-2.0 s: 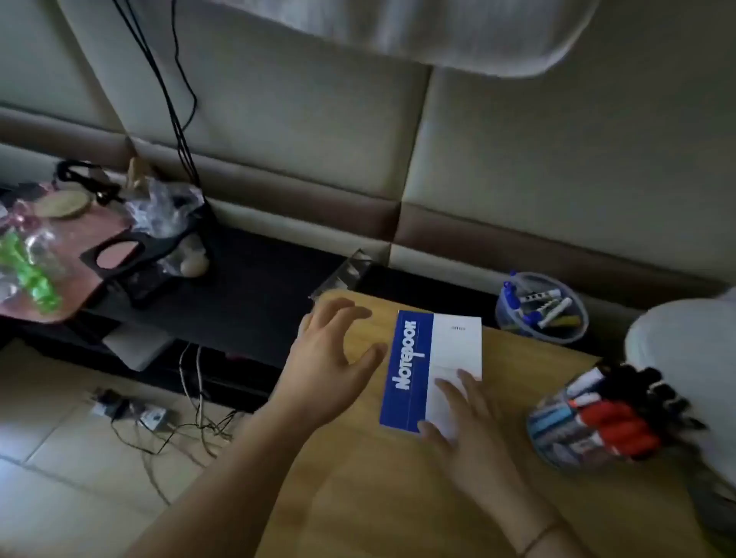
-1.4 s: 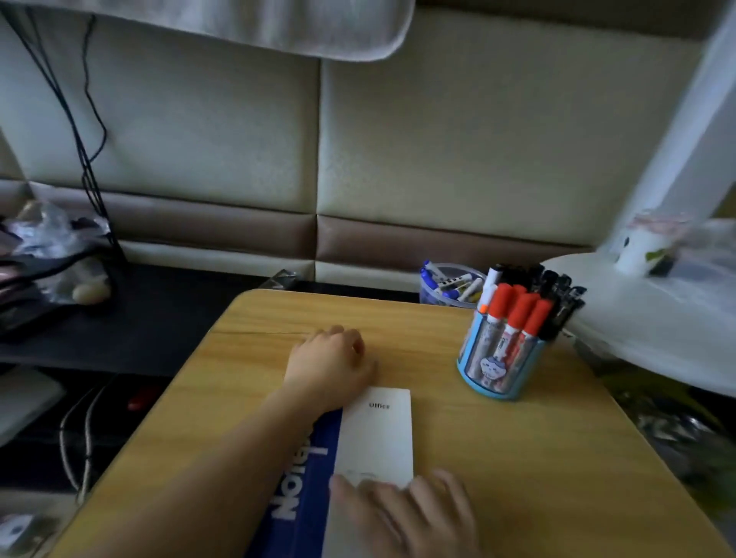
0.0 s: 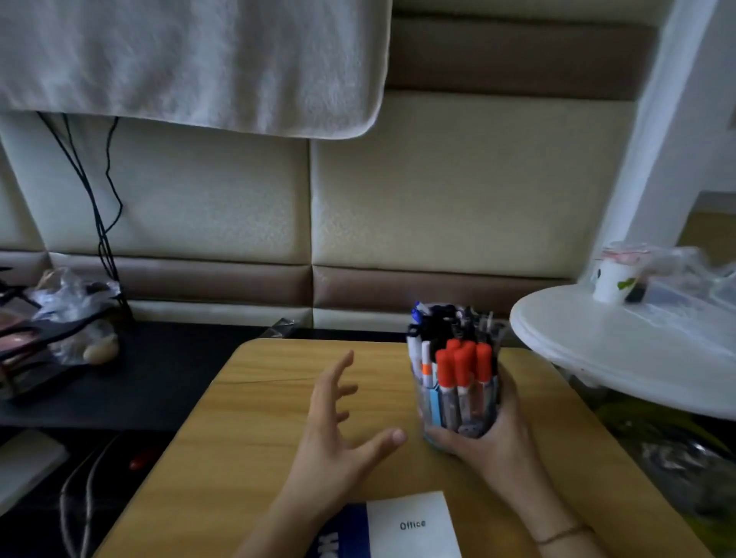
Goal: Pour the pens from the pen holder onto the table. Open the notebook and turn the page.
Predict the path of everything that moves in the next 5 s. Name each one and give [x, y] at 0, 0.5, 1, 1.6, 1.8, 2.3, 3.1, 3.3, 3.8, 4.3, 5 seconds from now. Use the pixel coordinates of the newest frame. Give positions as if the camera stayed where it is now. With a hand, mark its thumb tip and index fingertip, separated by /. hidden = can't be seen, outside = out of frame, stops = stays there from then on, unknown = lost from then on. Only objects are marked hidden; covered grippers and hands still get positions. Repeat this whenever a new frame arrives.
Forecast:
blue and white notebook: [385, 532] [385, 532] [385, 532] [385, 532] [385, 532] [385, 532] [385, 532] [385, 532] [385, 532] [386, 542] outside
blue pen holder: [458, 405] [430, 425] [432, 387] [483, 351] [502, 358] [548, 364] [489, 354] [496, 371] [507, 344] [487, 357] [487, 363]
bunch of pens and markers: [457, 366] [388, 423] [381, 406] [386, 424] [394, 431] [391, 440] [388, 433] stops
left hand: [407, 439]/[356, 349] [375, 407]/[360, 367] [387, 455]/[364, 377] [396, 478]/[362, 377] [398, 483]/[372, 383] [404, 413]/[385, 364] [505, 392]/[470, 298] [522, 407]/[484, 308] [492, 387]/[470, 311] outside outside
right hand: [425, 437]/[473, 356] [431, 462]/[452, 359] [443, 408]/[486, 322] [500, 329]/[521, 303] [525, 337]/[539, 318] [582, 332]/[579, 324] [548, 344]/[532, 338] [502, 415]/[547, 323] [497, 353]/[520, 316] [484, 361]/[511, 325] outside/[458, 550]

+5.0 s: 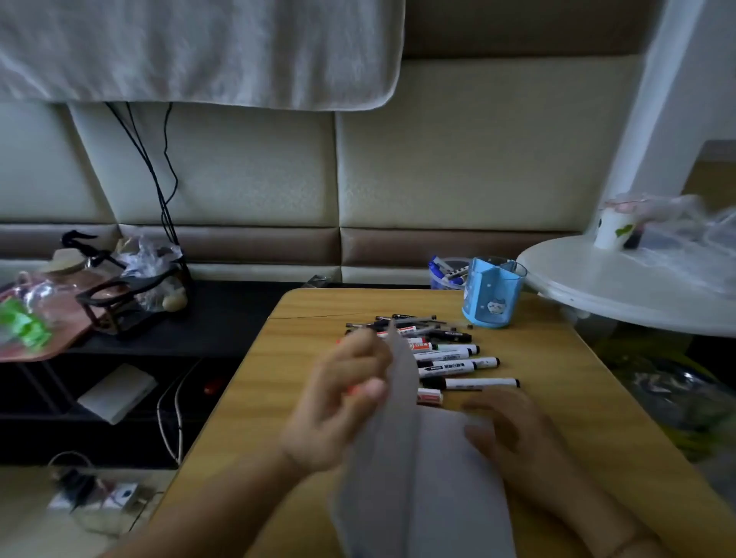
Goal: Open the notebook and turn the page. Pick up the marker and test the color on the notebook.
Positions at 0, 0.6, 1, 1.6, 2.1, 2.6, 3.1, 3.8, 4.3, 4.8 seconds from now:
blue and white notebook: [420, 472] [368, 477] [360, 472] [384, 476] [393, 484] [371, 484] [375, 479] [368, 472] stops
red-capped marker: [425, 396] [425, 396] [425, 396] [425, 396] [425, 396] [425, 396] [425, 396] [409, 389] [423, 415] [420, 417]
left hand: [395, 364]/[378, 405] [308, 386]/[320, 363] [341, 407]/[334, 385] [326, 419]/[366, 423] [334, 437]/[369, 444] [345, 491]/[370, 433] [397, 430]/[384, 431] [384, 414]/[365, 370] [385, 419]/[375, 428] [385, 421]/[392, 407]
right hand: [459, 425]/[459, 406] [456, 416]/[430, 376] [379, 510]/[369, 443] [475, 410]/[474, 384] [473, 421]/[471, 383] [391, 554]/[355, 469] [436, 431]/[430, 412] [448, 383]/[447, 381] [436, 409]/[435, 414] [421, 422]/[425, 415]

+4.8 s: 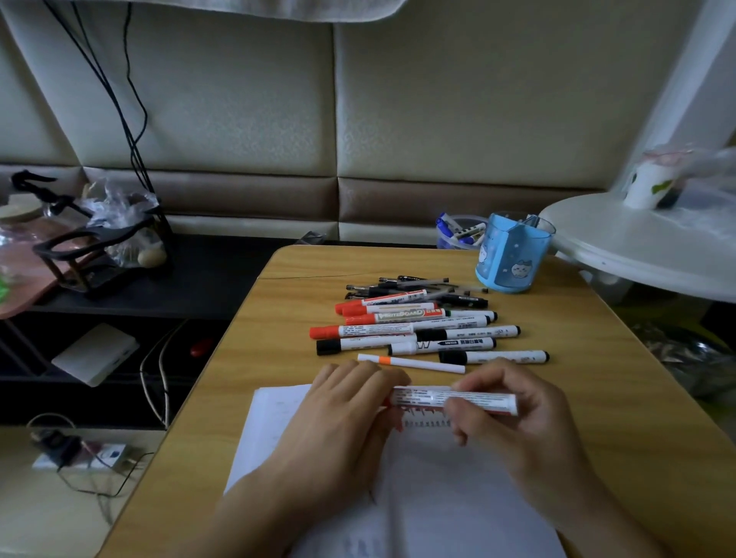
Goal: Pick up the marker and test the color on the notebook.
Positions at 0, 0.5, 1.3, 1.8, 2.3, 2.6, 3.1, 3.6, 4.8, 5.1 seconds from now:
red-capped marker: [443, 399] [449, 422] [448, 453] [453, 441] [489, 398] [524, 397] [525, 404] [527, 404] [487, 416] [451, 428]
left hand: [398, 402]/[406, 384] [410, 426]/[406, 424] [423, 463]/[418, 453] [423, 433]/[416, 427] [424, 459]/[403, 371] [427, 477]/[410, 403] [373, 408]/[405, 364] [379, 418]/[404, 383] [394, 406]/[399, 386] [399, 415]/[410, 398]
right hand: [451, 410]/[453, 400] [427, 423]/[438, 428] [437, 452]/[449, 455] [430, 437]/[448, 447] [502, 385]/[466, 386] [483, 390]/[496, 402] [479, 389]/[507, 413] [484, 392]/[510, 415] [501, 407]/[486, 407] [461, 422]/[439, 416]

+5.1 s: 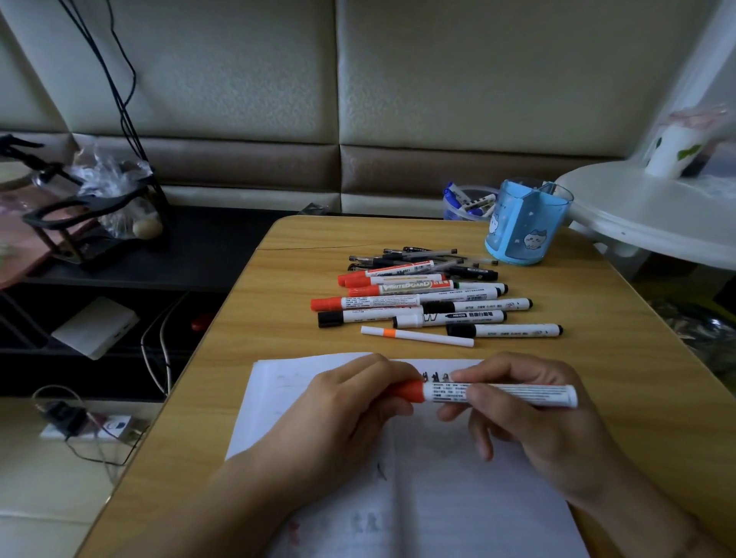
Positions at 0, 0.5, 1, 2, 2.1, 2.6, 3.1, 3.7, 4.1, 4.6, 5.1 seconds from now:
red-capped marker: [483, 394] [471, 371] [478, 356] outside outside hidden hidden hidden hidden hidden hidden
black-capped white marker: [504, 330] [504, 330] [504, 330] [504, 330] [504, 330] [504, 330] [503, 330] [490, 314] [508, 348] [514, 386] [548, 364]
left hand: [405, 387]/[417, 369] [406, 369]/[414, 355] [401, 443]/[366, 397] outside outside [650, 387]/[628, 354] [417, 342]/[409, 325] [466, 343]/[443, 290] [482, 356]/[465, 349] [482, 389]/[482, 366] [428, 337]/[444, 298]
right hand: [473, 394]/[448, 388] [477, 371]/[462, 353] [536, 325]/[529, 329] outside outside outside [527, 327]/[517, 302] [502, 339]/[502, 327] [519, 343]/[500, 346] [492, 369]/[493, 375] [479, 359]/[508, 384]

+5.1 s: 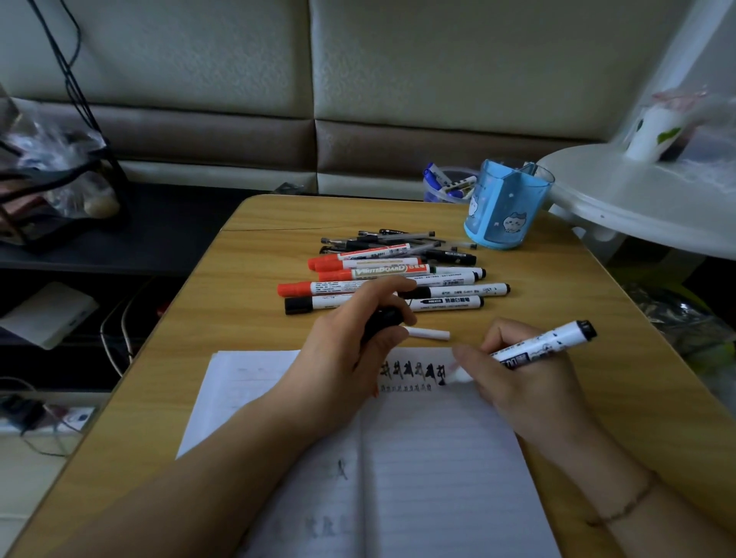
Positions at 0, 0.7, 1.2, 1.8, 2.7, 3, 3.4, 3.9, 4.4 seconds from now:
black-capped white marker: [523, 352] [517, 355] [525, 337] [488, 344] [528, 319] [594, 282] [555, 327] [573, 341] [573, 341]
slim white marker with orange band: [420, 333] [420, 333] [420, 333] [420, 333] [420, 333] [420, 333] [404, 330] [442, 317] [509, 379]
left hand: [399, 325]/[416, 282] [410, 338]/[421, 305] [417, 349]/[412, 319] [427, 342]/[425, 329] [433, 335]/[429, 294] [386, 338]/[386, 312] [374, 326]/[373, 306] [390, 315]/[399, 309] [436, 367]/[437, 377]
right hand: [452, 347]/[482, 373] [447, 349]/[483, 377] [494, 324]/[479, 330] [492, 339]/[467, 336] [546, 307]/[500, 302] [606, 268]/[587, 266] [537, 331]/[549, 319] [510, 321]/[516, 291] [453, 369]/[457, 372]

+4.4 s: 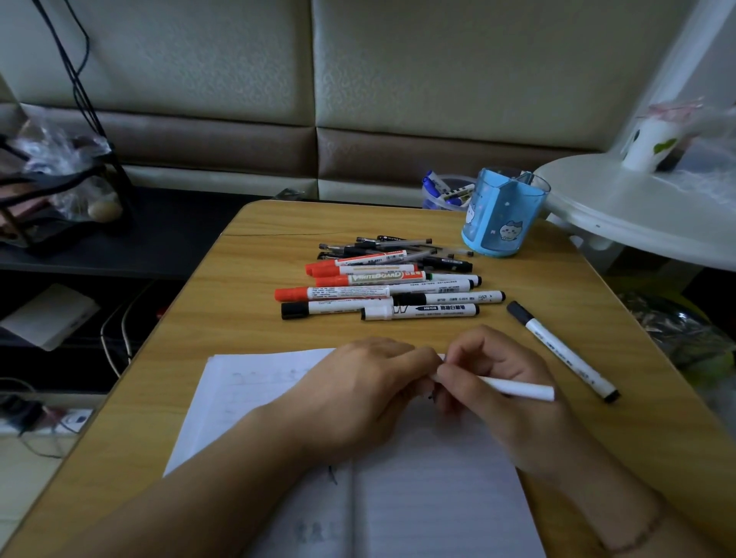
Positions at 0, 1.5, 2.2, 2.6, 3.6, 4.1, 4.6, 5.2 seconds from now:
slim white marker with orange band: [492, 385] [513, 365] [532, 350] [508, 358] [551, 284] [547, 321] [548, 330] [548, 330]
white-capped marker with black end: [420, 311] [420, 311] [420, 311] [420, 311] [420, 311] [420, 311] [411, 321] [461, 333]
left hand: [429, 373]/[429, 383] [410, 346]/[404, 334] [410, 345]/[411, 334] [415, 351]/[414, 335] [397, 325]/[390, 302] [395, 340]/[391, 316] [388, 340]/[381, 308] [414, 340]/[409, 324]
right hand: [443, 375]/[448, 378] [456, 359]/[488, 383] [468, 342]/[482, 348] [495, 353]/[486, 355] [645, 288]/[540, 267] [558, 329]/[560, 318] [517, 326]/[520, 305] [494, 351]/[471, 323]

